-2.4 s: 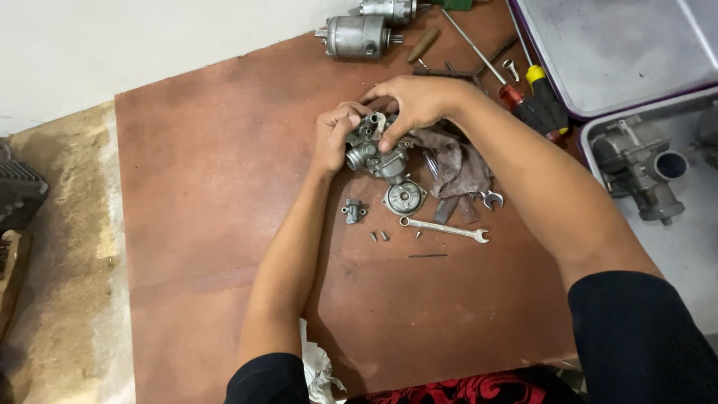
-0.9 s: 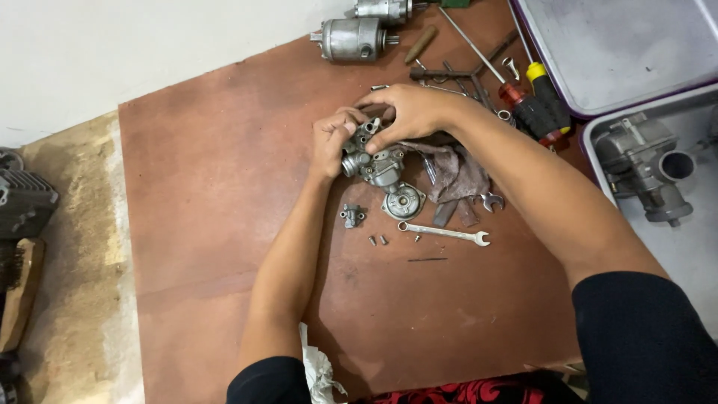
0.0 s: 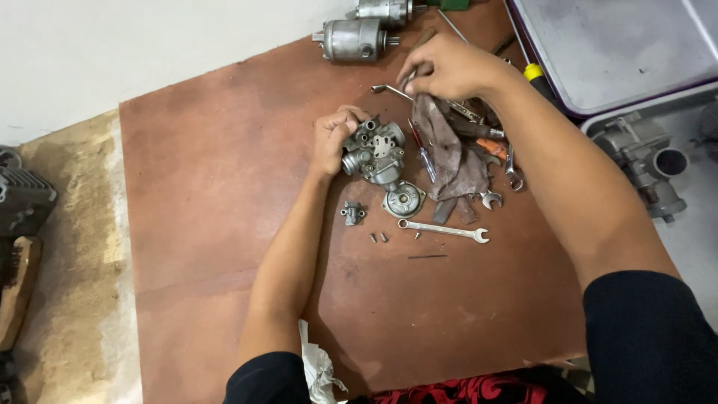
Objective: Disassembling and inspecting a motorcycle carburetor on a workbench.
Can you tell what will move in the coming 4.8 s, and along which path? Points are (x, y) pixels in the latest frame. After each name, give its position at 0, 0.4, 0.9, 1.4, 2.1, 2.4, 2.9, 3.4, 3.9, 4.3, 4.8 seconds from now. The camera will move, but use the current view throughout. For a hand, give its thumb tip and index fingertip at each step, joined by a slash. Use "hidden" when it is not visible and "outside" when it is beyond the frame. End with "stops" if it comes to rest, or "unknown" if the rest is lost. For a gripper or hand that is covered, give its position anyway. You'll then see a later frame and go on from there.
dirty brown rag: (448, 151) (451, 152) (462, 168) (436, 158) stops
small silver screw: (384, 237) (384, 237) (384, 237) (384, 237) (384, 237) (384, 237) (384, 237) (381, 245) (378, 254) stops
left hand: (354, 129)/(356, 140) (353, 129)/(352, 141) (355, 130)/(362, 139) (357, 125)/(356, 142) (359, 125)/(359, 141) (360, 124)/(368, 138) (362, 123)/(373, 133) (361, 123)/(372, 134) (362, 123)/(377, 128) (362, 123)/(378, 126) (363, 120)/(362, 137)
right hand: (414, 91)/(403, 83) (432, 91)/(428, 70) (421, 128)/(419, 115) (434, 157)/(431, 154) (434, 237)/(442, 230) (440, 230)/(432, 226) (443, 233)/(439, 236) (393, 248)/(391, 244) (394, 245)/(391, 243) (364, 231)/(350, 194) (382, 206)/(350, 186)

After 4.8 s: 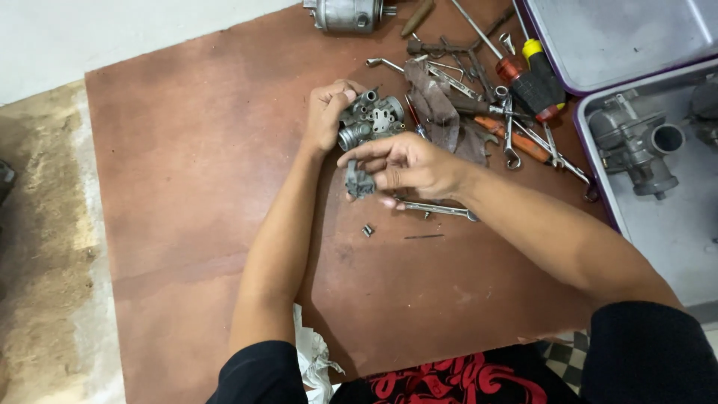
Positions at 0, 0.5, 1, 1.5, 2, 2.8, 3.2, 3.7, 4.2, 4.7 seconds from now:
dirty brown rag: (442, 116) (442, 116) (442, 116) (442, 116) (442, 116) (442, 116) (442, 116) (442, 116) (442, 113) (453, 87)
small grey metal valve cover: (359, 182) (366, 184) (369, 186) (368, 178) (370, 174) (364, 178) (348, 199) stops
left hand: (352, 96)/(351, 115) (353, 96)/(350, 115) (352, 96)/(350, 115) (353, 96)/(350, 115) (353, 97)/(348, 116) (352, 98)/(351, 117) (353, 98)/(351, 116) (355, 96)/(355, 113) (351, 95)/(357, 109) (349, 96)/(366, 98)
right hand: (376, 182)/(342, 162) (374, 189)/(351, 169) (379, 191)/(353, 178) (373, 181)/(353, 162) (379, 175)/(360, 151) (378, 183)/(356, 164) (357, 197)/(346, 183) (437, 141)/(439, 119) (444, 137)/(447, 88) (483, 105)/(478, 78)

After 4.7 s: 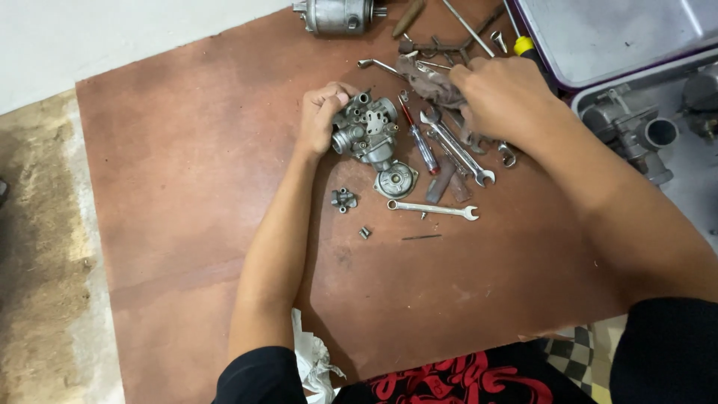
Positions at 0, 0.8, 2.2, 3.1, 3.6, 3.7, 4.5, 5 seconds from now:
dirty brown rag: (445, 92) (498, 102) stops
clear screwdriver with red cap: (418, 135) (409, 131) (398, 120) (393, 127) (390, 136) (389, 144) (399, 140) (418, 88)
left hand: (342, 100)/(359, 101) (337, 103)/(346, 121) (334, 102)/(355, 118) (336, 101)/(356, 119) (335, 102)/(356, 118) (335, 101)/(354, 119) (340, 102)/(356, 122) (336, 106)/(348, 105)
right hand: (475, 107)/(470, 80) (429, 164)/(430, 145) (410, 113)/(413, 86) (400, 124)/(411, 101) (412, 137)/(390, 121) (412, 147)/(393, 132) (426, 119)/(401, 119) (442, 46)/(427, 59)

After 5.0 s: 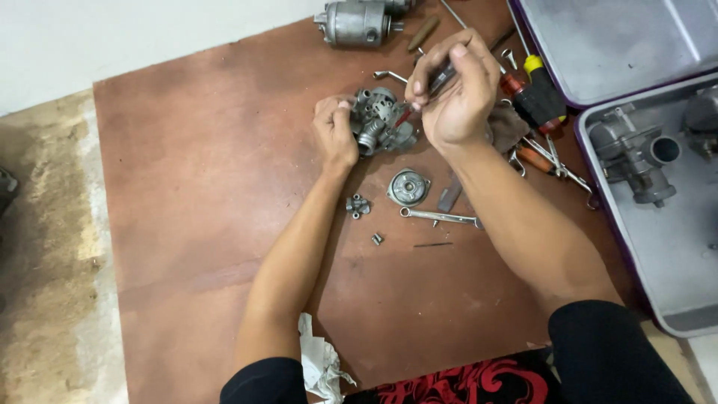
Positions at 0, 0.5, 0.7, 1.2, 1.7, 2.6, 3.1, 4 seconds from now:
right hand: (455, 49)/(439, 61) (455, 42)/(444, 60) (450, 45)/(439, 63) (455, 57)/(449, 73) (446, 44)/(421, 53) (427, 88)/(430, 50) (426, 91)/(429, 60) (430, 94)/(431, 68)

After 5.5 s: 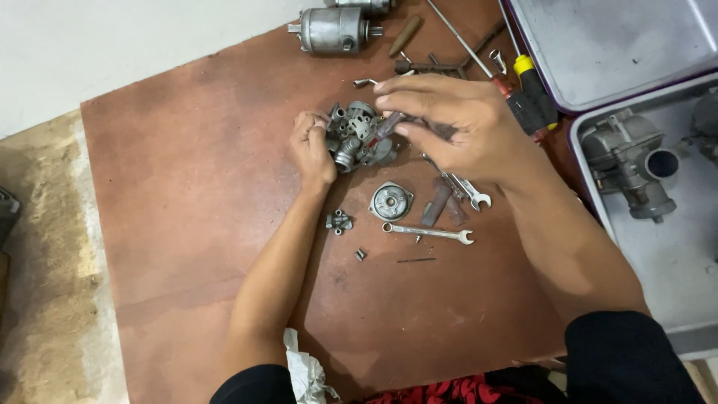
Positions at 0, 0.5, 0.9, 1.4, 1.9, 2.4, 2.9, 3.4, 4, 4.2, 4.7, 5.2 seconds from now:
clear screwdriver with red cap: (386, 127) (386, 126) (389, 125) (391, 127) (397, 122) (403, 119) (409, 125) (418, 119) (411, 119) (412, 121) stops
right hand: (402, 129)/(384, 104) (396, 127)/(388, 97) (410, 124)/(399, 99) (399, 125)/(399, 103) (401, 130)/(401, 97) (407, 114)/(396, 91) (420, 106)/(399, 75) (420, 124)/(412, 72) (409, 117)/(396, 91) (419, 112)/(404, 87) (413, 122)/(399, 89) (421, 123)/(403, 76)

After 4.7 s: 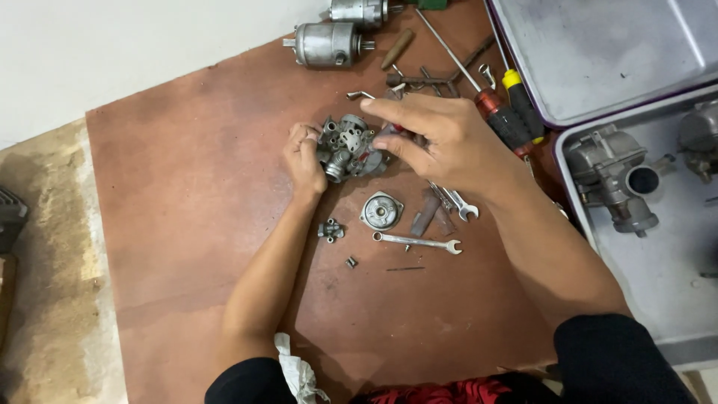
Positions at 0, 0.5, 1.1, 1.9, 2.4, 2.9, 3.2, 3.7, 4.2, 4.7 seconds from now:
clear screwdriver with red cap: (379, 141) (378, 140) (372, 131) (366, 135) (368, 132) stops
left hand: (314, 135)/(322, 148) (316, 132)/(323, 144) (312, 132)/(324, 137) (312, 131)/(325, 135) (313, 131)/(325, 138) (313, 129)/(326, 134) stops
right hand: (379, 137)/(363, 106) (389, 137)/(369, 93) (367, 137)/(380, 103) (367, 143)/(362, 109) (383, 129)/(370, 102) (389, 128)/(367, 101) (386, 124)/(369, 95) (390, 126)/(361, 93) (366, 130)/(358, 97) (362, 141)/(354, 99)

